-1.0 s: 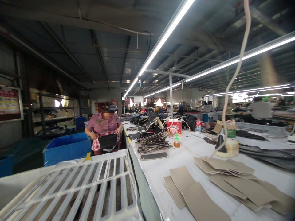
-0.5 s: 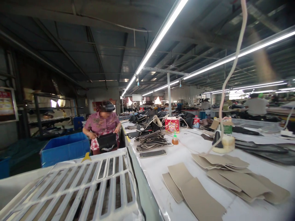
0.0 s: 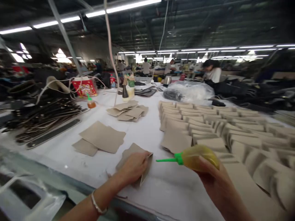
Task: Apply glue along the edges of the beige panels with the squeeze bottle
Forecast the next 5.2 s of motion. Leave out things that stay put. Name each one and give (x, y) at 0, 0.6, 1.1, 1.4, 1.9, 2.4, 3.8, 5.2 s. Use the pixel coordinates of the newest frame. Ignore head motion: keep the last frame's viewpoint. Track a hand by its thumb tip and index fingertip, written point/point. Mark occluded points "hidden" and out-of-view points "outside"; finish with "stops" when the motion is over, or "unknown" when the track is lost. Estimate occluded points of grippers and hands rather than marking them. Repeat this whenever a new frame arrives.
large glue squeeze bottle with green nozzle: (197, 158) (178, 157) (179, 157) (180, 159) (181, 161) (182, 160) (180, 170) (179, 176)
left hand: (146, 158)/(152, 154) (147, 159)/(153, 155) (148, 160)/(154, 157) (148, 161)/(154, 159) (148, 162)/(154, 160) (148, 161)/(154, 160) (147, 163)/(153, 157) (148, 163)/(153, 157)
right hand: (202, 155)/(198, 149) (169, 161)/(179, 144) (172, 160)/(180, 146) (174, 160)/(181, 147) (174, 162)/(181, 150) (177, 164)/(184, 150) (175, 173)/(182, 159) (173, 179)/(180, 162)

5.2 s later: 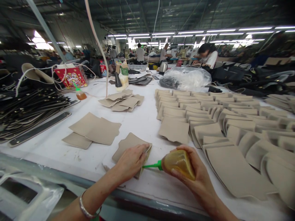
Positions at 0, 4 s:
beige panel: (132, 153) (175, 129)
beige panel: (104, 131) (145, 155)
left hand: (145, 153)/(150, 146) (148, 153)/(147, 140)

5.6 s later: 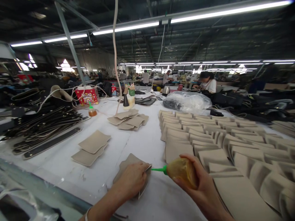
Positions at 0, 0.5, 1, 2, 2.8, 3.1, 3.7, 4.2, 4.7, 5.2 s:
large glue squeeze bottle with green nozzle: (181, 172) (174, 173) (176, 167) (176, 177) (174, 189) (177, 187) (180, 179) (180, 176) (179, 171) (179, 173)
right hand: (175, 174)/(181, 157) (167, 176)/(172, 159) (171, 170)/(175, 157) (170, 180)/(174, 166) (170, 190)/(173, 171) (172, 189)/(175, 170) (174, 185)/(178, 166) (175, 182)/(178, 164) (174, 177)/(177, 161) (173, 175)/(178, 161)

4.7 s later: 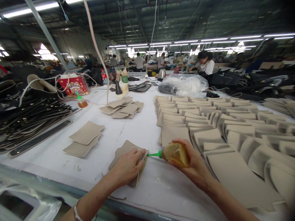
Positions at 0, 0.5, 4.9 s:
large glue squeeze bottle with green nozzle: (175, 154) (175, 155) (186, 168)
beige panel: (129, 161) (129, 161) (177, 141)
right hand: (170, 160)/(173, 145) (169, 158)/(174, 144) (189, 177)/(188, 152)

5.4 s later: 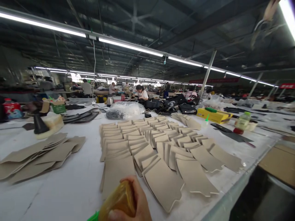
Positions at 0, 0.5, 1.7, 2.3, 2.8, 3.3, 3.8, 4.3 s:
large glue squeeze bottle with green nozzle: (118, 203) (115, 202) (94, 209) (97, 210) (95, 219) outside outside (98, 205)
right hand: outside/(122, 184) (104, 216)/(118, 182) (86, 217)/(94, 190) (88, 216)/(99, 189) outside/(99, 199) outside/(95, 210) outside/(94, 215) (90, 214)/(100, 188)

